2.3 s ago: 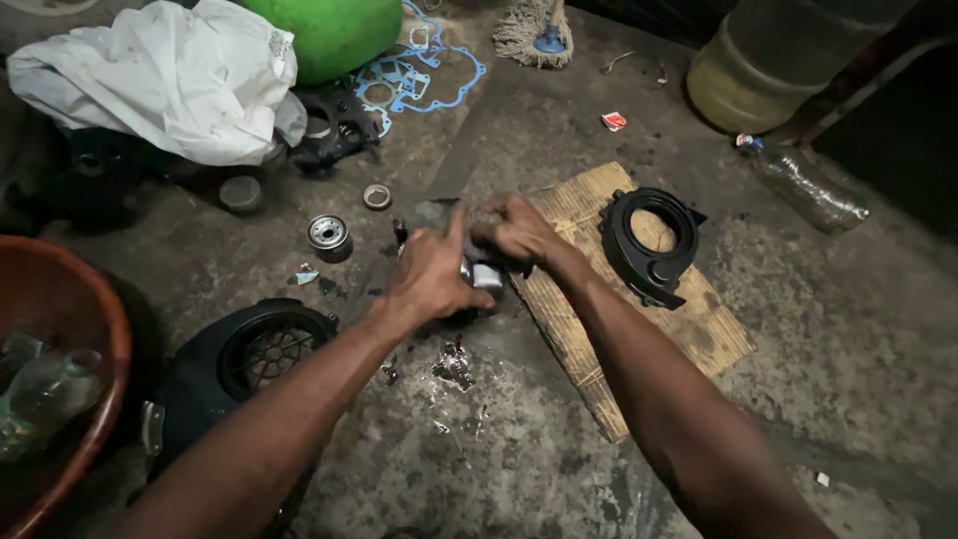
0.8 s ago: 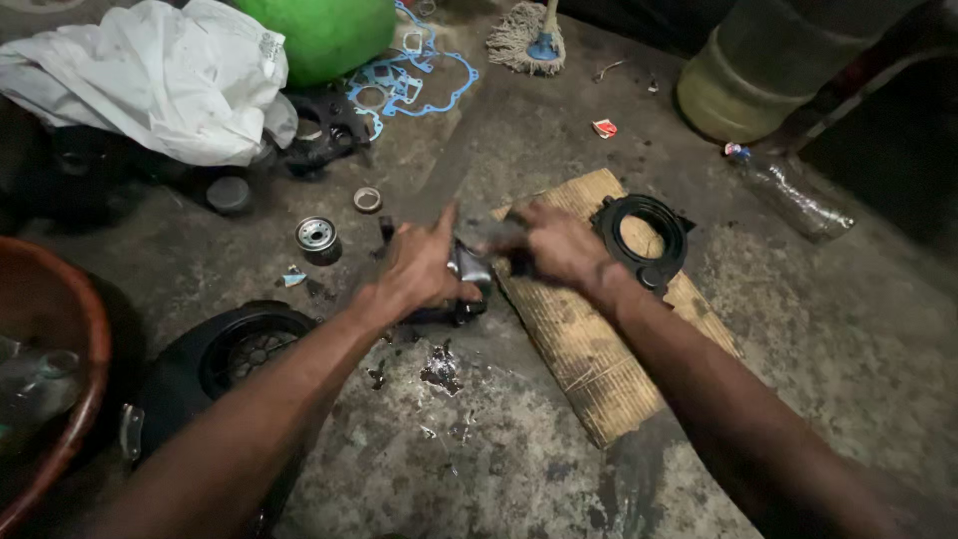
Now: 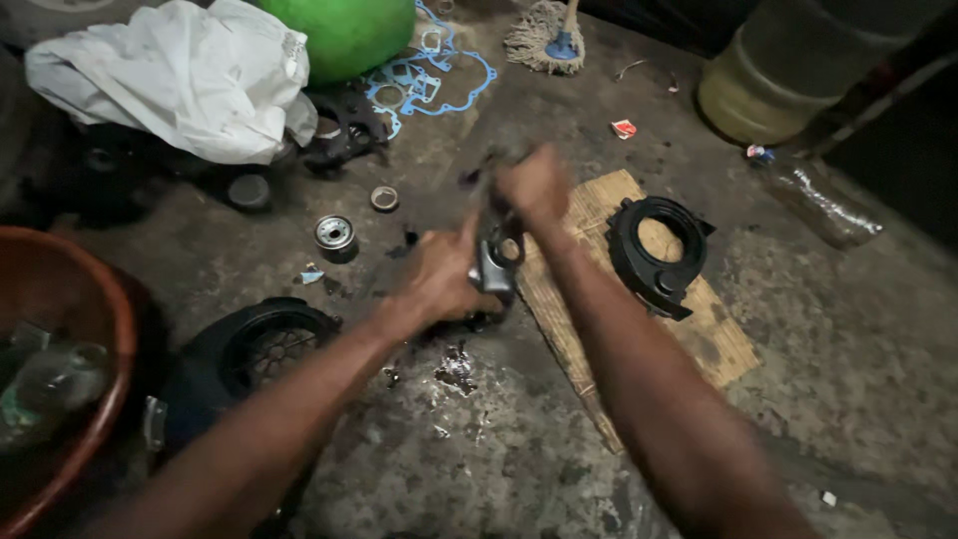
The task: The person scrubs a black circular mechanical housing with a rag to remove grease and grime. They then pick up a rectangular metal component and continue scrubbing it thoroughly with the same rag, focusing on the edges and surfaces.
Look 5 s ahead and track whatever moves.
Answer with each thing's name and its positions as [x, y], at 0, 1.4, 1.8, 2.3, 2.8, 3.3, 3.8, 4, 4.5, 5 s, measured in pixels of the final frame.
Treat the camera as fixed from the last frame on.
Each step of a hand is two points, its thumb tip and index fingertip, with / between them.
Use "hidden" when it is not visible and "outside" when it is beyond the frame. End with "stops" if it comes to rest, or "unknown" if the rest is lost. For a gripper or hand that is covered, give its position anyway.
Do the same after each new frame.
black rectangular metal cover: [491, 269] [462, 222] [466, 285] [440, 294] [426, 284] [457, 291] [480, 292] [476, 290] [500, 271] [475, 278]
gray rag: [494, 172] [508, 255] [509, 236] [456, 246] [464, 254] [501, 232] [504, 246] [509, 215] [506, 227] [501, 252]
left hand: [494, 304]/[463, 198] [525, 279]/[495, 265] [511, 228]/[477, 235] [428, 224]/[410, 244] [437, 217]/[401, 225] [480, 210]/[441, 226] [500, 212]/[460, 233] [494, 201]/[469, 229] [479, 203]/[440, 202] [444, 211]/[435, 230]
right hand: [499, 164]/[527, 154] [486, 249]/[489, 220] [509, 256]/[503, 230] [456, 274]/[458, 266] [469, 295]/[469, 274] [471, 274]/[489, 253] [503, 254]/[514, 233] [504, 237]/[512, 216] [511, 218]/[508, 224] [508, 237]/[502, 242]

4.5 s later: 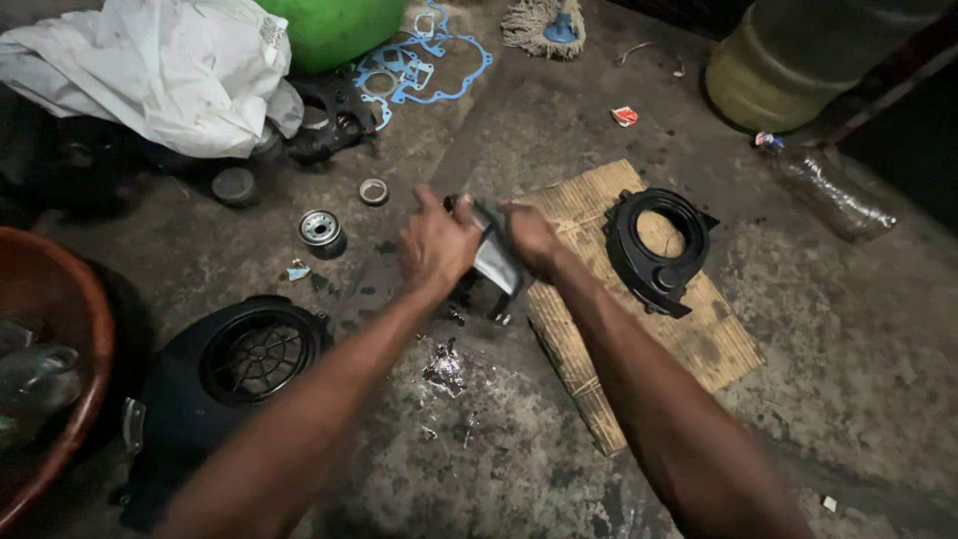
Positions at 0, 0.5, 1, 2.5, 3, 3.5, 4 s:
black rectangular metal cover: [486, 269] [461, 275] [446, 278] [428, 373] [417, 329] [445, 306] [448, 305]
gray rag: [497, 222] [491, 247] [471, 257] [456, 336] [462, 267] [486, 264] [495, 260]
left hand: [464, 198]/[426, 196] [430, 206]/[422, 224] [437, 195]/[410, 210] [447, 402]/[383, 312] [447, 341]/[456, 234] [444, 349]/[451, 249] [446, 348]/[455, 251]
right hand: [502, 213]/[499, 218] [499, 233]/[493, 237] [494, 247]/[487, 230] [459, 343]/[460, 326] [458, 341]/[436, 290] [484, 303]/[482, 269] [505, 299]/[493, 264]

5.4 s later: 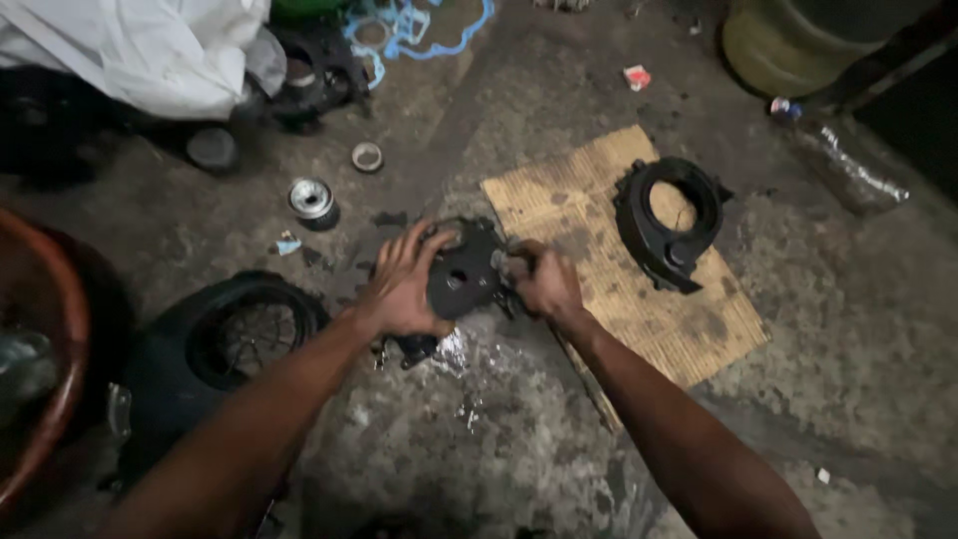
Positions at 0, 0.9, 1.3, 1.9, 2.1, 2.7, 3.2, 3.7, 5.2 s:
black rectangular metal cover: [452, 284] [435, 280] [447, 277] [417, 313] [419, 327] [494, 276] [531, 275] [514, 276] [429, 257]
gray rag: [509, 266] [426, 222] [514, 203] [444, 301] [452, 307] [508, 299] [553, 235] [608, 238] [490, 240]
left hand: [451, 328]/[448, 228] [452, 319]/[397, 223] [450, 325]/[439, 245] [437, 324]/[425, 233] [438, 347]/[419, 237] [435, 333]/[433, 272] [488, 308]/[484, 251] [506, 243]/[508, 235] [384, 163]/[380, 176]
right hand: [512, 269]/[517, 257] [434, 206]/[445, 201] [525, 165]/[521, 167] [455, 308]/[441, 252] [439, 321]/[451, 275] [526, 314]/[520, 286] [566, 252]/[559, 214] [602, 229]/[605, 211] [481, 241]/[479, 218]

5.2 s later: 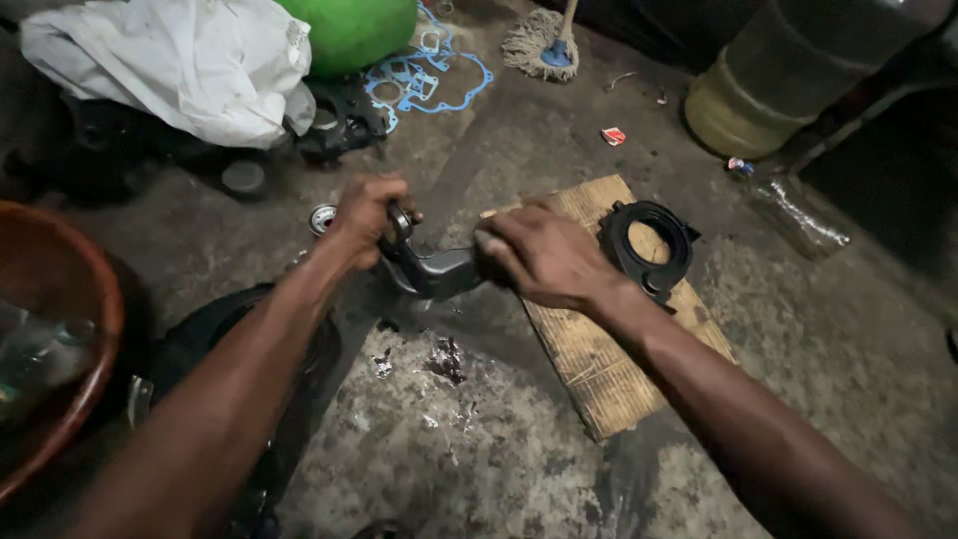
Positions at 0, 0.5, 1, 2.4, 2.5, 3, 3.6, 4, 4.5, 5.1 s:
black rectangular metal cover: [437, 269] [425, 279] [432, 274] [460, 247] [469, 245] [446, 256] [459, 282] [475, 266] [466, 283] [464, 288]
gray rag: [494, 247] [478, 262] [498, 258] [524, 249] [531, 251] [526, 231] [514, 255] [549, 250] [512, 271] [524, 211]
left hand: [404, 189]/[400, 200] [432, 200]/[416, 217] [418, 176]/[404, 188] [496, 248]/[485, 210] [493, 249]/[481, 213] [496, 240]/[495, 216] [470, 233]/[476, 218] [470, 249]/[477, 239] [478, 252]/[479, 240] [462, 226]/[453, 220]
right hand: [487, 247]/[485, 230] [455, 277]/[451, 239] [503, 278]/[471, 246] [514, 234]/[512, 218] [525, 238]/[521, 219] [525, 205]/[529, 182] [507, 223]/[495, 206] [560, 200]/[574, 190] [514, 215]/[510, 203] [510, 227]/[519, 181]

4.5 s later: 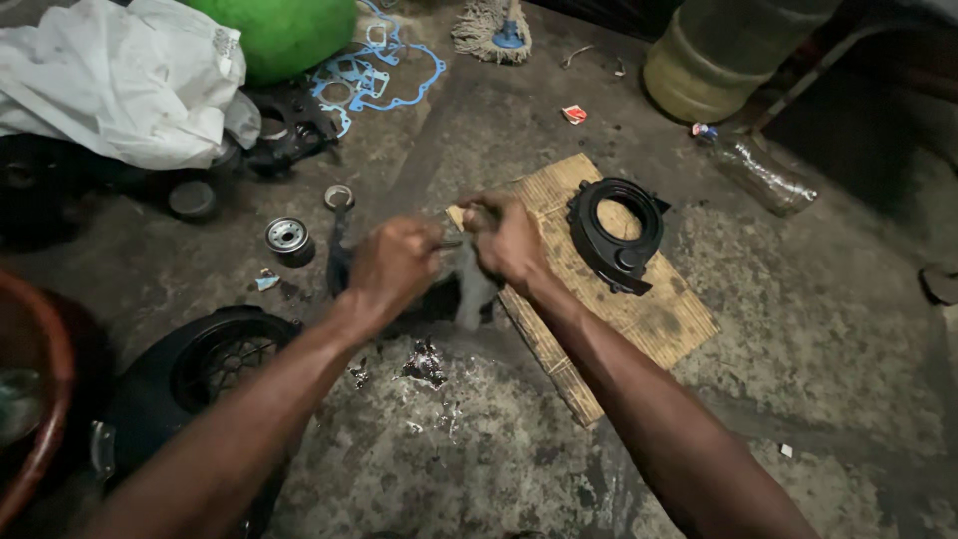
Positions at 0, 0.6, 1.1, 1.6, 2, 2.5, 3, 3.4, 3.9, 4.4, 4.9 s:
black rectangular metal cover: [427, 287] [427, 292] [448, 281] [450, 294] [438, 281] [453, 311] [416, 275] [421, 299] [446, 314] [437, 295] [432, 274]
gray rag: [473, 269] [477, 207] [493, 201] [493, 203] [528, 204] [483, 214] [474, 259] [455, 281] [471, 253] [471, 225] [494, 255]
left hand: [435, 254]/[435, 242] [415, 230]/[407, 224] [441, 246]/[438, 237] [451, 240]/[448, 230] [420, 232]/[410, 223] [453, 226]/[447, 220] [400, 194]/[395, 210] [418, 207]/[417, 222] [433, 210]/[428, 231] [430, 199]/[427, 210] [429, 206]/[424, 217]
right hand: [467, 212]/[463, 200] [466, 224]/[468, 176] [491, 221]/[482, 169] [496, 212]/[487, 180] [549, 183]/[547, 145] [492, 184]/[508, 159] [464, 265]/[445, 237] [449, 238]/[443, 222] [468, 232]/[464, 215] [465, 207]/[470, 195] [488, 218]/[491, 209]

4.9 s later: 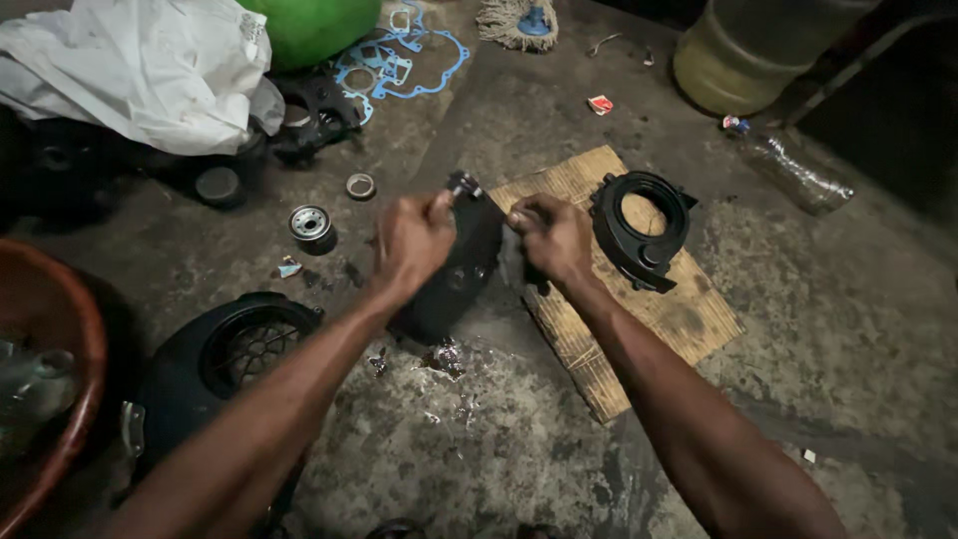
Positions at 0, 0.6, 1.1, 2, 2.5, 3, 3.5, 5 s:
black rectangular metal cover: [454, 269] [445, 277] [447, 267] [442, 271] [410, 242] [398, 255] [399, 255] [436, 284]
gray rag: [516, 252] [497, 259] [550, 229] [496, 265] [518, 260] [495, 247] [499, 250] [526, 237]
left hand: [453, 201]/[447, 211] [445, 197]/[438, 210] [415, 188]/[405, 200] [477, 296]/[425, 189] [461, 299]/[441, 178] [463, 312]/[455, 186] [465, 315]/[459, 185] [486, 319]/[485, 213]
right hand: [512, 214]/[515, 204] [510, 218]/[505, 214] [555, 200]/[552, 183] [491, 241]/[485, 225] [506, 252]/[498, 230] [489, 243]/[492, 226] [492, 240]/[491, 224] [516, 224]/[516, 207]

